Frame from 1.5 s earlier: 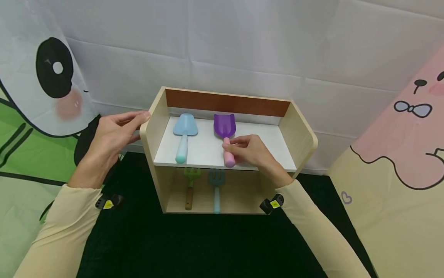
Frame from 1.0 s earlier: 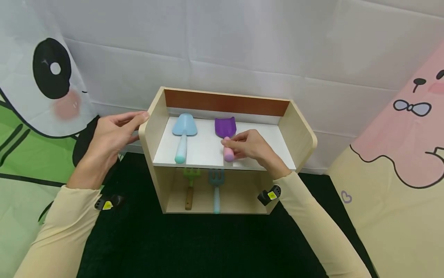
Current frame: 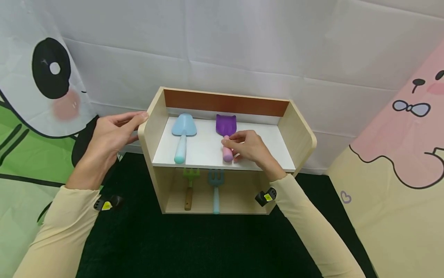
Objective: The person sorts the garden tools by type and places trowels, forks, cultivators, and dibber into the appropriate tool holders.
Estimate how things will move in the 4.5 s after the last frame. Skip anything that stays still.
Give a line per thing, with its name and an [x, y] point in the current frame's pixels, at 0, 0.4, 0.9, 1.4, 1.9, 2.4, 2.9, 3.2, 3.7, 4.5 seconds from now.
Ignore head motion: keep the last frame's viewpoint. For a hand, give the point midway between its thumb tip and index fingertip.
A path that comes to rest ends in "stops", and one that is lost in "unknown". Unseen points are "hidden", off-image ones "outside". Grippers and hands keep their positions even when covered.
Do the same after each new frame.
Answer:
right hand: [219, 142] [221, 141] [229, 146] [239, 154] [249, 163] [261, 179] [275, 194] [282, 201] [290, 208] [306, 220]

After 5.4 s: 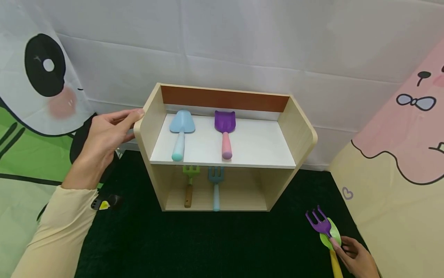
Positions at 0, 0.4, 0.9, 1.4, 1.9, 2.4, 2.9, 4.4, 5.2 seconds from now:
purple garden fork with pink handle: [329, 236] [329, 236] [330, 236] [330, 236] [330, 237] [329, 236] [322, 235] [289, 237] [274, 230]
right hand: [330, 240] [331, 246] [329, 249] [328, 250] [327, 251] [326, 251] [321, 251] [292, 254] [276, 244]

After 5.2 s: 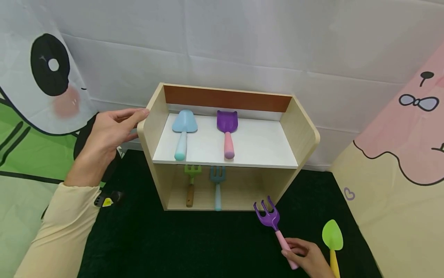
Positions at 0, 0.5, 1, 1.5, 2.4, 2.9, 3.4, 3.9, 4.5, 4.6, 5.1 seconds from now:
purple garden fork with pink handle: [276, 229] [267, 220] [262, 210] [257, 202] [249, 191] [246, 189] stops
right hand: [277, 244] [268, 234] [260, 223] [253, 212] [244, 200] [241, 197] [241, 194] [241, 195] [245, 200] [246, 201] [253, 210]

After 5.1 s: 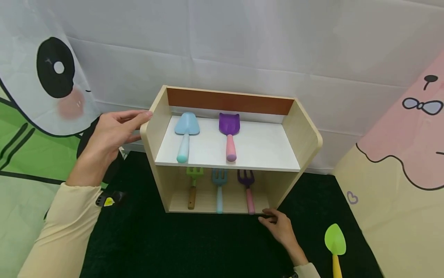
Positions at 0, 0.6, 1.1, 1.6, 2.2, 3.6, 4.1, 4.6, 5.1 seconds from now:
green trowel with yellow handle: [335, 255] [335, 255] [335, 255] [335, 255] [335, 255] hidden hidden [332, 249] [327, 243]
right hand: [255, 213] [271, 223] [285, 232] [299, 240] [315, 249] unknown

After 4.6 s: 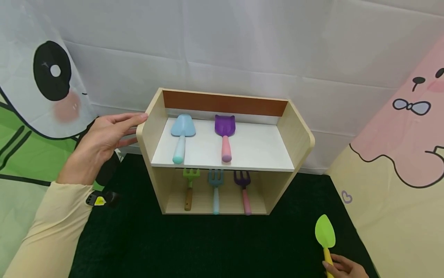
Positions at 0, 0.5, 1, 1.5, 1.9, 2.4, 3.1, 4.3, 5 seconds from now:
green trowel with yellow handle: [326, 248] [321, 242] [316, 235] [310, 229] [304, 223] [294, 207] [286, 184] [269, 156] [262, 145]
right hand: [319, 259] [314, 253] [310, 249] [305, 244] [299, 237] [289, 221] [282, 197] [264, 168] [257, 154]

